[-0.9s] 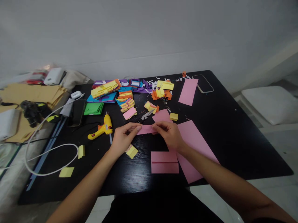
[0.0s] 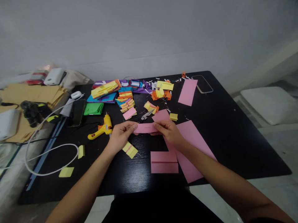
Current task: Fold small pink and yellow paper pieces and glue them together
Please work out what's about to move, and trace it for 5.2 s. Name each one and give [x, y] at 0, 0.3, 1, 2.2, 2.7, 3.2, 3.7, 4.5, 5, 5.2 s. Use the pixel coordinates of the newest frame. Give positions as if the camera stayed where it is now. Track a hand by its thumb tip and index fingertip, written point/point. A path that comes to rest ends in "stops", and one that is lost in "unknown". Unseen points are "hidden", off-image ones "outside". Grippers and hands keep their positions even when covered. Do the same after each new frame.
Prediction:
small folded pink paper piece: [145, 128] [146, 126] [147, 128] [146, 128] [147, 130] [147, 134] [146, 132] [146, 131] [145, 131] [146, 128]
left hand: [139, 125]/[140, 126] [137, 124]/[140, 122] [143, 130]/[142, 123] [141, 130]/[137, 132] [140, 128]/[138, 129] [143, 130]/[142, 132] [142, 129]/[141, 128] [143, 129]/[140, 127] [141, 127]/[141, 128] [136, 126]/[140, 129]
right hand: [153, 124]/[151, 127] [155, 122]/[153, 126] [152, 127]/[152, 125] [152, 128]/[154, 127] [150, 129]/[152, 127] [149, 132]/[148, 131] [148, 133]/[149, 128] [150, 131]/[149, 129] [148, 133]/[153, 132] [150, 130]/[156, 129]

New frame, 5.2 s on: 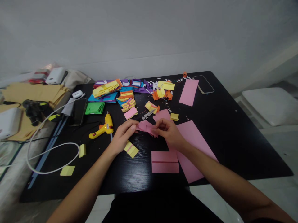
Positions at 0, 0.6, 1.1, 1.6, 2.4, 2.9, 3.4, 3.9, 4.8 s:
small folded pink paper piece: [147, 128] [148, 133] [148, 138] [148, 139] [148, 142] [150, 140] stops
left hand: [137, 126]/[141, 129] [144, 130]/[141, 126] [147, 133]/[144, 131] [146, 131]/[145, 130] [148, 134]/[147, 129] [146, 131]/[146, 129] [143, 135]/[148, 135] [144, 150]/[147, 148] [144, 147]/[148, 146]
right hand: [151, 130]/[156, 129] [151, 136]/[148, 122] [150, 133]/[152, 129] [151, 129]/[151, 127] [149, 134]/[150, 130] [149, 130]/[150, 131] [150, 131]/[151, 131] [150, 147]/[150, 146] [154, 150]/[153, 145]

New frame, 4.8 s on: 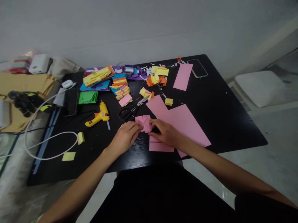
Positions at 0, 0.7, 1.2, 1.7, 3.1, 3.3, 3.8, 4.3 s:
pink paper rectangle with center seam: [161, 145] [158, 146] [158, 146] [160, 149] [163, 151] stops
left hand: [140, 131]/[143, 130] [144, 133]/[144, 131] [142, 133]/[147, 130] [143, 137]/[147, 131] [138, 127]/[144, 122] [130, 128]/[133, 130] [97, 121]/[97, 111] [106, 118]/[106, 114]
right hand: [149, 132]/[149, 128] [151, 129]/[147, 131] [153, 129]/[147, 131] [149, 128]/[145, 123] [148, 130]/[141, 123] [147, 129]/[142, 121] [148, 128]/[142, 122] [148, 128]/[143, 120]

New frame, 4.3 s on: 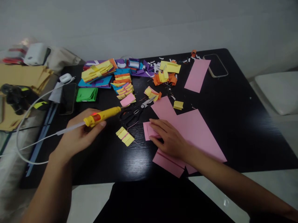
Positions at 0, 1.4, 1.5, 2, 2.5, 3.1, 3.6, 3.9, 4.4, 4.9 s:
yellow hot glue gun: [101, 116] [129, 126] [129, 126] [127, 131] [116, 134] [113, 138] [116, 140] [120, 139] [120, 141] [127, 138]
left hand: [104, 123]/[104, 117] [130, 130]/[126, 133] [130, 131]/[125, 133] [128, 136]/[129, 131] [118, 139]/[118, 133] [115, 143]/[114, 137] [118, 145]/[116, 139] [121, 144]/[120, 139] [121, 146]/[121, 143] [128, 142]/[126, 142]
right hand: [153, 136]/[147, 125] [153, 135]/[146, 123] [153, 135]/[146, 122] [152, 135]/[147, 124] [152, 136]/[145, 124] [152, 136]/[144, 123] [153, 135]/[147, 122] [151, 136]/[150, 132] [188, 120]/[184, 130] [154, 138]/[151, 138]

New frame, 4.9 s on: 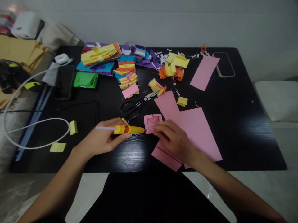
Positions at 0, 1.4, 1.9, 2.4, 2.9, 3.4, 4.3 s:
yellow hot glue gun: [128, 129] [129, 130] [120, 135] [100, 127] [99, 119] [97, 117] [142, 123]
left hand: [129, 134]/[127, 133] [131, 135]/[128, 134] [121, 140]/[118, 141] [97, 134]/[98, 126] [94, 127]/[95, 119] [96, 123]/[96, 117] [141, 128]/[143, 123]
right hand: [156, 132]/[152, 131] [154, 132]/[152, 135] [152, 129]/[152, 134] [155, 137]/[151, 138] [155, 141]/[146, 139] [171, 132]/[167, 133] [161, 113]/[159, 116]

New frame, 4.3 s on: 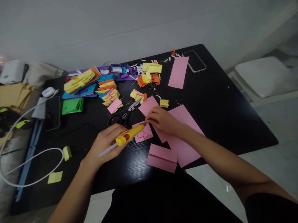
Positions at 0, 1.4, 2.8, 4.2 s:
small folded pink paper piece: [143, 133] [143, 133] [140, 134] [137, 135]
yellow hot glue gun: [129, 134] [132, 133] [107, 134] [128, 141]
left hand: [128, 139]/[129, 134] [128, 138]/[131, 133] [113, 136]/[113, 136] [128, 145]/[128, 145]
right hand: [146, 120]/[146, 123] [147, 118]/[147, 123] [148, 127]/[146, 127] [152, 146]/[146, 146]

